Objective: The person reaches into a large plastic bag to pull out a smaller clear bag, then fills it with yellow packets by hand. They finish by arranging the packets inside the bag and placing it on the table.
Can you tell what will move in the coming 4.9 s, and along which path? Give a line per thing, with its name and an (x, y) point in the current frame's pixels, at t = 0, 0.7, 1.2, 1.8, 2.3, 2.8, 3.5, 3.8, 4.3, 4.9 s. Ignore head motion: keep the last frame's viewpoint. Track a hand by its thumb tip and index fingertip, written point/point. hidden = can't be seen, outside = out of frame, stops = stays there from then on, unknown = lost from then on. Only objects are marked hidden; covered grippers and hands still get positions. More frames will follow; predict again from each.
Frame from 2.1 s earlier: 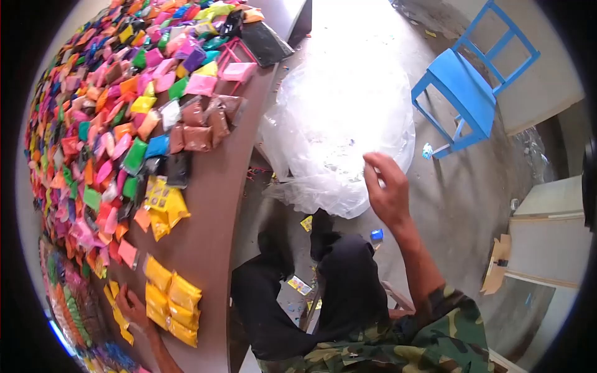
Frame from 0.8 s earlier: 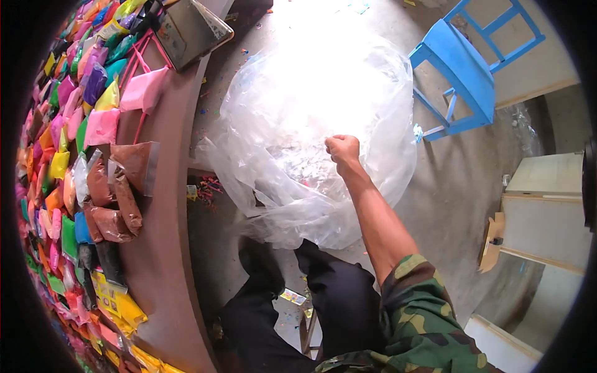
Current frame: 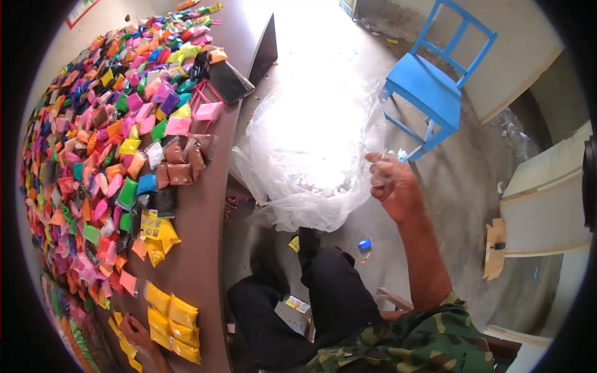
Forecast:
small clear plastic bag: (373, 168) (367, 202) (361, 224) (397, 199) (316, 288) (293, 364) outside outside outside outside
left hand: (129, 318)/(126, 314) (109, 333)/(96, 324) (326, 208)/(329, 182) (343, 198)/(330, 170) (309, 307)/(296, 294) outside/(254, 362) outside unknown
right hand: (373, 169)/(362, 162) (376, 203)/(362, 197) (370, 224)/(357, 220) (409, 238)/(396, 232) (374, 265)/(343, 273) (329, 346)/(319, 342) outside outside (326, 362)/(330, 349) (307, 360)/(314, 327)

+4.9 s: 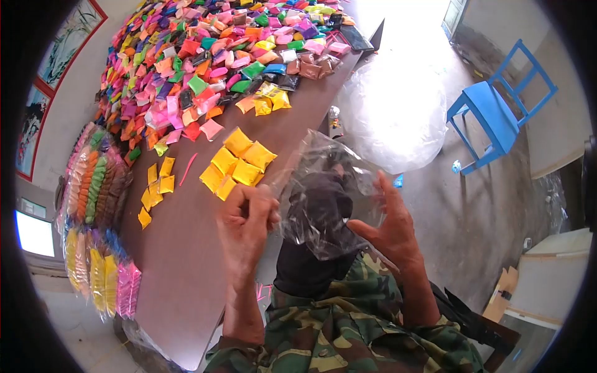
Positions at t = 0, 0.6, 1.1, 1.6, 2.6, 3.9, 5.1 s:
small clear plastic bag: (326, 196) (338, 210) (338, 207) (343, 200) (333, 199) (332, 204) (328, 205)
left hand: (260, 189)/(266, 204) (309, 210)/(295, 208) (307, 216)/(305, 217) (316, 204)/(316, 207) (313, 203)/(310, 205) (303, 207)/(288, 199) (305, 250)/(316, 233)
right hand: (355, 219)/(381, 175) (370, 184)/(378, 180) (377, 187)/(391, 172) (325, 246)/(336, 221) (308, 262)/(315, 249) (326, 269)/(318, 248) (329, 194)/(327, 191)

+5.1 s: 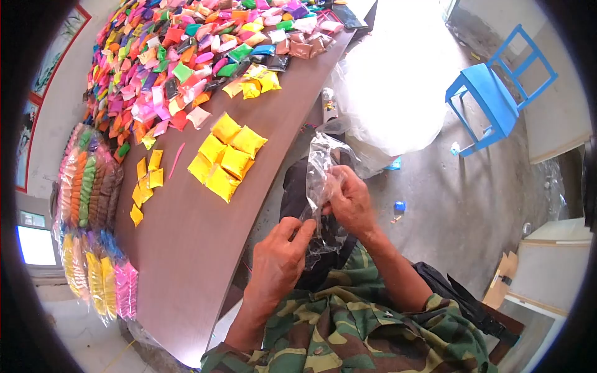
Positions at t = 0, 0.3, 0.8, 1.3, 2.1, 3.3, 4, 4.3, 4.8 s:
small clear plastic bag: (324, 191) (313, 197) (308, 201) (311, 192) (312, 213) (321, 225) (309, 225) (309, 219) (308, 206)
left hand: (301, 242)/(311, 222) (280, 226)/(285, 208) (266, 214)/(261, 200) (300, 247)/(256, 201) (309, 237)/(286, 198) (306, 228)/(298, 215) (290, 221)/(285, 225) (284, 200)/(281, 195) (284, 227)/(277, 205)
right hand: (324, 180)/(323, 176) (324, 193)/(333, 165) (330, 239)/(324, 230) (327, 223)/(327, 217) (317, 232)/(327, 236) (333, 197)/(329, 192) (326, 216)/(314, 214) (297, 245)/(290, 221) (301, 237)/(293, 219)

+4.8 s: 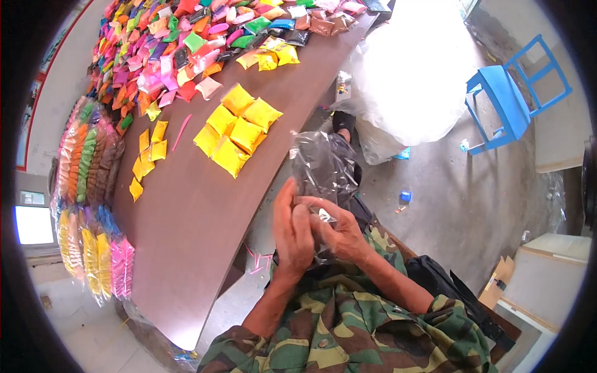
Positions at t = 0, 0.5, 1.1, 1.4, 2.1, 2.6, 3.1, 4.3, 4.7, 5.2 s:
small clear plastic bag: (323, 186) (323, 196) (325, 203) (324, 203) (316, 210) (320, 215) (321, 216) (316, 214) (313, 216) (313, 205)
left hand: (297, 207)/(289, 184) (298, 186)/(292, 174) (298, 180)/(297, 173) (293, 180)/(294, 175) (299, 165)/(296, 156) (314, 178)/(307, 166) (328, 181)/(321, 168) (314, 183)/(305, 183) (303, 182)/(292, 184) (300, 191)/(290, 177)
right hand: (312, 219)/(304, 200) (315, 226)/(305, 216) (303, 272)/(298, 272) (306, 258)/(302, 269) (308, 279)/(306, 269) (348, 167)/(356, 145) (349, 155)/(349, 150) (349, 157)/(347, 147) (355, 171)/(349, 168) (364, 153)/(353, 151)

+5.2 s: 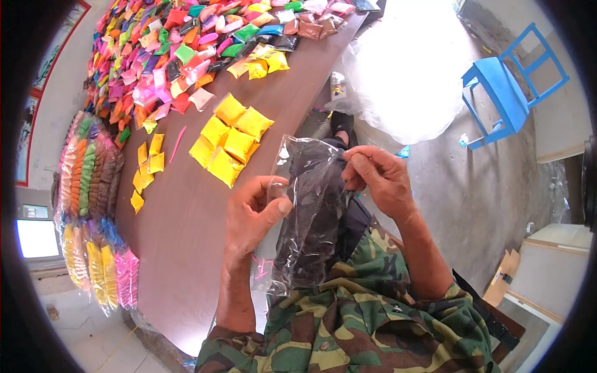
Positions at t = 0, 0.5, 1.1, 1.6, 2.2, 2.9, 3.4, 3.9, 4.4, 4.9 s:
small clear plastic bag: (306, 213) (302, 189) (271, 178) (263, 168) (256, 168) (253, 172) (251, 192) (265, 205) (262, 210) (272, 215)
left hand: (292, 200)/(282, 186) (278, 197)/(272, 203) (239, 181)/(235, 190) (238, 178)/(235, 189) (232, 185)/(234, 192) (227, 190)/(230, 197) (228, 209)/(230, 213) (194, 222)/(195, 221) (199, 243)/(199, 242) (215, 253)/(212, 254)
right hand: (356, 158)/(344, 157) (353, 164)/(358, 148) (334, 216)/(324, 226) (351, 205)/(326, 209) (314, 239)/(302, 239) (301, 263)/(295, 272) (322, 224)/(317, 225) (341, 228)/(344, 224) (336, 221)/(341, 217) (343, 219)/(345, 206)

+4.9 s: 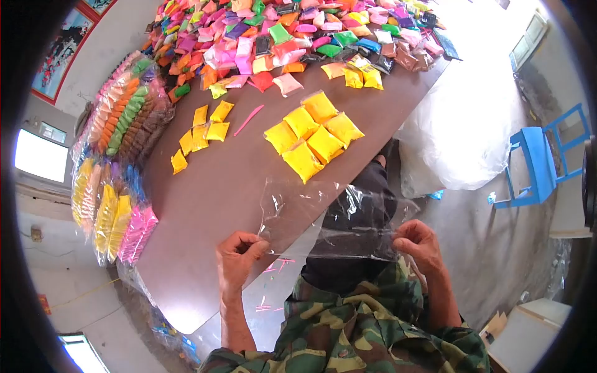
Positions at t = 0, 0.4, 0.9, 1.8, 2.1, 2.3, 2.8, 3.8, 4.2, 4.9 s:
small clear plastic bag: (336, 221) (359, 211) (425, 176) (323, 104) (322, 108) (326, 112) (308, 107) (308, 110) (296, 117) (305, 115)
stack of yellow packets: (312, 135) (312, 135) (308, 124) (216, 160) (210, 144) stops
yellow packet: (344, 129) (344, 129) (348, 132) (254, 183) (250, 179) (250, 179) (250, 179) (257, 186) (263, 171) (321, 154)
left hand: (264, 242)/(260, 242) (288, 217)/(281, 205) (354, 148)/(345, 117) (271, 201)/(261, 156) (339, 169)/(346, 141) (328, 174)/(333, 164) (319, 168)/(323, 159) (261, 191)/(245, 171) (265, 181)/(251, 165) (326, 162)/(311, 147)
right hand: (396, 241)/(399, 230) (430, 225)/(422, 223) (490, 215)/(482, 212) (386, 146)/(382, 136) (375, 148)/(374, 135) (377, 142)/(376, 131) (345, 140)/(345, 128) (337, 155)/(339, 139) (331, 160)/(334, 138) (328, 190)/(338, 142)

